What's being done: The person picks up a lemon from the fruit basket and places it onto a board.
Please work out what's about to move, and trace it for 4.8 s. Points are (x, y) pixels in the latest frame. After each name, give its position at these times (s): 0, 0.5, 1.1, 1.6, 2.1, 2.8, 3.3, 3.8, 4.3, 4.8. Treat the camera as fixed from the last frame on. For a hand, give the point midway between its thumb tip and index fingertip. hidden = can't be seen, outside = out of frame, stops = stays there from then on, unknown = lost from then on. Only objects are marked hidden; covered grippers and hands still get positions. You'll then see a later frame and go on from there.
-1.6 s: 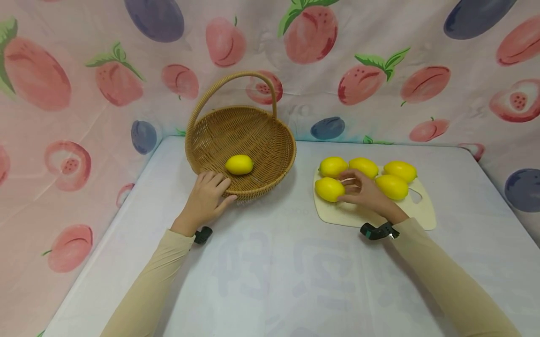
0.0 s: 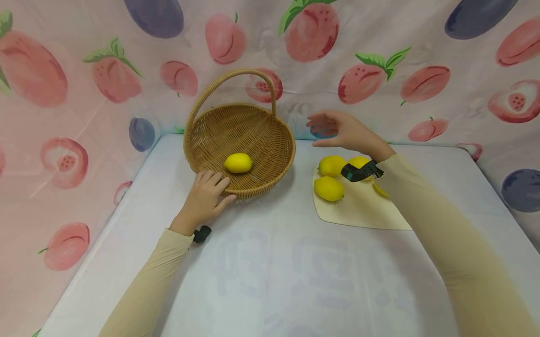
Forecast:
yellow lemon: (238, 163) (238, 163) (238, 163) (238, 163) (238, 162) (239, 164) (242, 165) (238, 156) (233, 144) (229, 137)
right hand: (311, 132) (270, 126) (234, 135) (235, 145) (239, 154) (243, 162) (245, 164) (241, 156) (236, 143) (233, 135)

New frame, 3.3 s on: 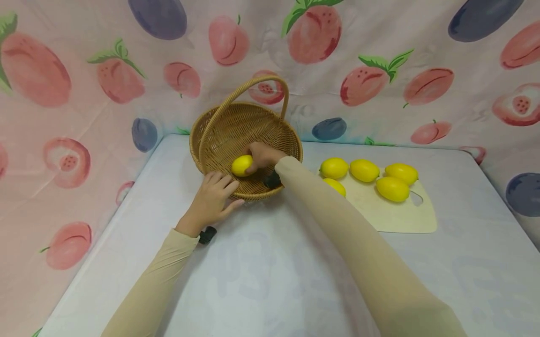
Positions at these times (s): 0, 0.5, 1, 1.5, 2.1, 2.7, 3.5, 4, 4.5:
yellow lemon: (244, 166) (239, 157) (235, 145) (231, 137) (237, 130) (255, 139) (302, 152) (337, 155) (360, 171)
left hand: (243, 194) (242, 193) (241, 194) (240, 193) (240, 193) (238, 193) (237, 192) (232, 189) (230, 189)
right hand: (247, 165) (243, 157) (238, 144) (235, 136) (241, 129) (260, 138) (308, 152) (342, 155) (366, 171)

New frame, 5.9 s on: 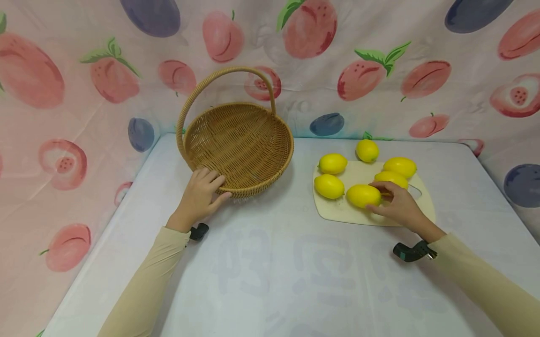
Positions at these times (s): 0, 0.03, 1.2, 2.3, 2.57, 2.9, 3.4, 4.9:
right hand: (369, 195) (369, 196) (373, 201) (381, 145) (374, 139) (369, 144) (365, 149) (364, 160)

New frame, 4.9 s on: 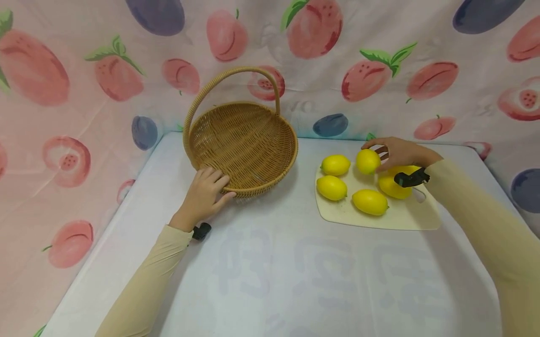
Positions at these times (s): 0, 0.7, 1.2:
yellow lemon: (367, 161) (366, 170) (365, 173)
left hand: (234, 187) (230, 182) (222, 178)

